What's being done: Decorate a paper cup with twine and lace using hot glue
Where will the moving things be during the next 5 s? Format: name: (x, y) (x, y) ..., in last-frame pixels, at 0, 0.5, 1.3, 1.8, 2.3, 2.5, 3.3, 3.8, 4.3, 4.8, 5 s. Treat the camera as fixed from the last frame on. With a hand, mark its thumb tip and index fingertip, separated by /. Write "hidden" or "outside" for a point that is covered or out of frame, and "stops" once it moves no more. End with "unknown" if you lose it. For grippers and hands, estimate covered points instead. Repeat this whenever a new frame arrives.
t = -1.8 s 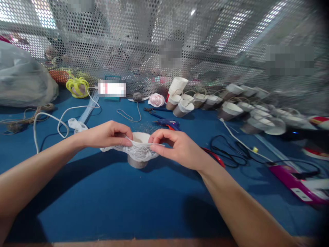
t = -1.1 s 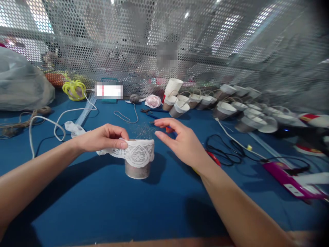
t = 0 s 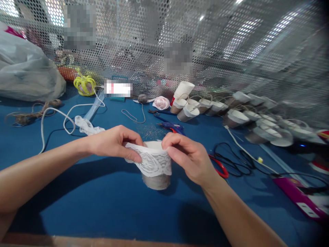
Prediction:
twine-wrapped paper cup: (156, 169) (160, 167) (146, 149) (155, 153) (153, 148) (159, 144) (155, 148) (157, 143) stops
long white lace ribbon: (144, 159) (144, 161) (135, 161) (144, 159) (147, 161) (141, 153) (138, 163) (140, 157) (147, 157) stops
left hand: (141, 162)/(143, 157) (143, 159)/(149, 151) (144, 156)/(140, 156) (143, 156)/(144, 152) (152, 160)/(147, 157) (142, 132)/(143, 130) (135, 136)/(139, 139) (138, 149)/(139, 144) (140, 146)/(140, 150) (146, 153)/(142, 151) (139, 149)/(137, 153)
right hand: (166, 146)/(167, 153) (171, 145)/(172, 153) (146, 156)/(147, 155) (161, 152)/(165, 157) (156, 157)/(158, 159) (165, 156)/(166, 161) (167, 160)/(167, 164) (167, 154)/(168, 157) (164, 150)/(167, 154) stops

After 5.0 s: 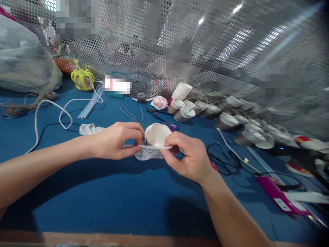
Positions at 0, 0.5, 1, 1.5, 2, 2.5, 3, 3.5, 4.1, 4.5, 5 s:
twine-wrapped paper cup: (158, 140) (153, 149) (152, 167) (147, 163) (140, 156) (141, 155) (141, 148) (137, 149) (133, 153) (133, 153) (131, 146)
long white lace ribbon: (147, 152) (145, 155) (144, 155) (139, 153) (138, 148) (140, 147) (138, 141) (134, 143) (127, 114) (126, 108) (103, 101)
left hand: (139, 147)/(137, 151) (140, 148)/(137, 150) (141, 150)/(144, 146) (142, 150)/(134, 154) (142, 142)/(137, 129) (145, 148)/(137, 151) (143, 140)/(134, 142) (139, 141)/(135, 146) (131, 101)/(121, 110) (128, 90)/(127, 95) (104, 64)/(101, 72)
right hand: (163, 148)/(167, 151) (162, 152)/(168, 155) (157, 147)/(159, 150) (150, 146)/(146, 136) (147, 146)/(150, 150) (148, 146)/(150, 149) (144, 140)/(148, 142) (144, 144)/(139, 134) (149, 125)/(148, 128) (143, 116)/(140, 95) (135, 153)/(134, 148)

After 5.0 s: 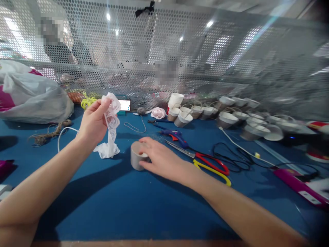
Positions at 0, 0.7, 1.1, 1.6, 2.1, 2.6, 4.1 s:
twine-wrapped paper cup: (138, 156) (147, 145) (152, 139) stops
long white lace ribbon: (112, 122) (142, 146) (149, 155) (149, 161) (144, 164) (147, 151) (143, 162)
left hand: (110, 98)/(109, 103) (149, 135)/(147, 136) (152, 142)/(148, 139) (153, 142)/(146, 152) (155, 139)/(148, 145) (136, 152)/(129, 153) (146, 137)/(141, 143)
right hand: (142, 162)/(141, 157) (150, 144)/(146, 127) (160, 143)/(151, 140) (159, 151)/(148, 147) (153, 146)/(150, 145) (154, 128)/(157, 135) (151, 140)/(151, 151)

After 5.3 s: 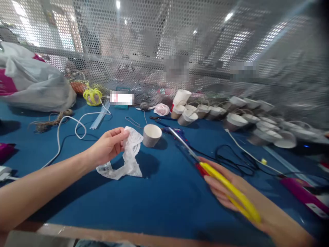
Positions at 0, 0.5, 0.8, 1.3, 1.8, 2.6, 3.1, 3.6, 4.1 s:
long white lace ribbon: (131, 152) (126, 144) (123, 143) (124, 144) (123, 145) (123, 145) (124, 146) (123, 149) (123, 153)
red and yellow scissors: (203, 166) (181, 158) (172, 162) (169, 163) (168, 164) (167, 164) stops
left hand: (131, 131)/(126, 138) (127, 120)/(124, 125) (125, 117)/(123, 123) (126, 119)/(124, 125) (125, 118)/(122, 125) (130, 125)/(125, 129) (132, 128)/(126, 131) (134, 136)/(134, 132) (138, 142)/(134, 147)
right hand: (201, 174)/(196, 161) (216, 161)/(164, 153) (200, 156)/(161, 164) (195, 157)/(158, 166) (192, 160)/(158, 168) (186, 158)/(157, 171) (183, 157)/(156, 169) (182, 157)/(153, 168) (185, 161)/(156, 173)

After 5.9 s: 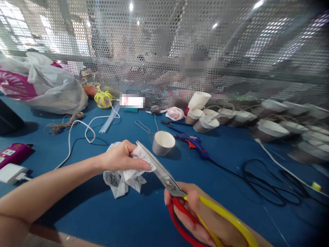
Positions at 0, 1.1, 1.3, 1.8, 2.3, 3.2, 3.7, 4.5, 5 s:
long white lace ribbon: (130, 173) (120, 163) (120, 164) (125, 171) (115, 165) (110, 130) stops
short white lace piece: hidden hidden hidden hidden (161, 167) (165, 160) (140, 190) (132, 180) (95, 147)
red and yellow scissors: (180, 193) (220, 194) (224, 195) (230, 205) stops
left hand: (150, 169)/(141, 171) (138, 139)/(132, 145) (137, 136)/(135, 143) (143, 146)/(140, 157) (126, 150)/(122, 142) (166, 168)/(162, 161) (153, 185)/(160, 186) (138, 181)/(140, 176) (108, 132)/(102, 136)

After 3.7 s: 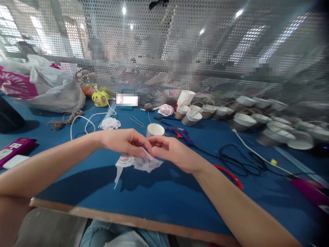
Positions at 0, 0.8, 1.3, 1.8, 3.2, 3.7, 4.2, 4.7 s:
short white lace piece: (137, 163) (131, 158) (100, 131) (112, 162) (136, 162) (137, 163) (137, 163) (134, 162)
left hand: (146, 157)/(152, 159) (135, 157)/(137, 155) (111, 118)/(106, 123) (130, 154)/(124, 157) (113, 155)/(117, 155) (109, 161)/(117, 156) (129, 178)/(137, 159) (130, 171)/(136, 152)
right hand: (149, 150)/(145, 147) (146, 160)/(153, 163) outside/(75, 201) (139, 157)/(137, 140) (161, 169)/(156, 171) (162, 174)/(154, 172) (140, 189)/(139, 164) (136, 182)/(134, 159)

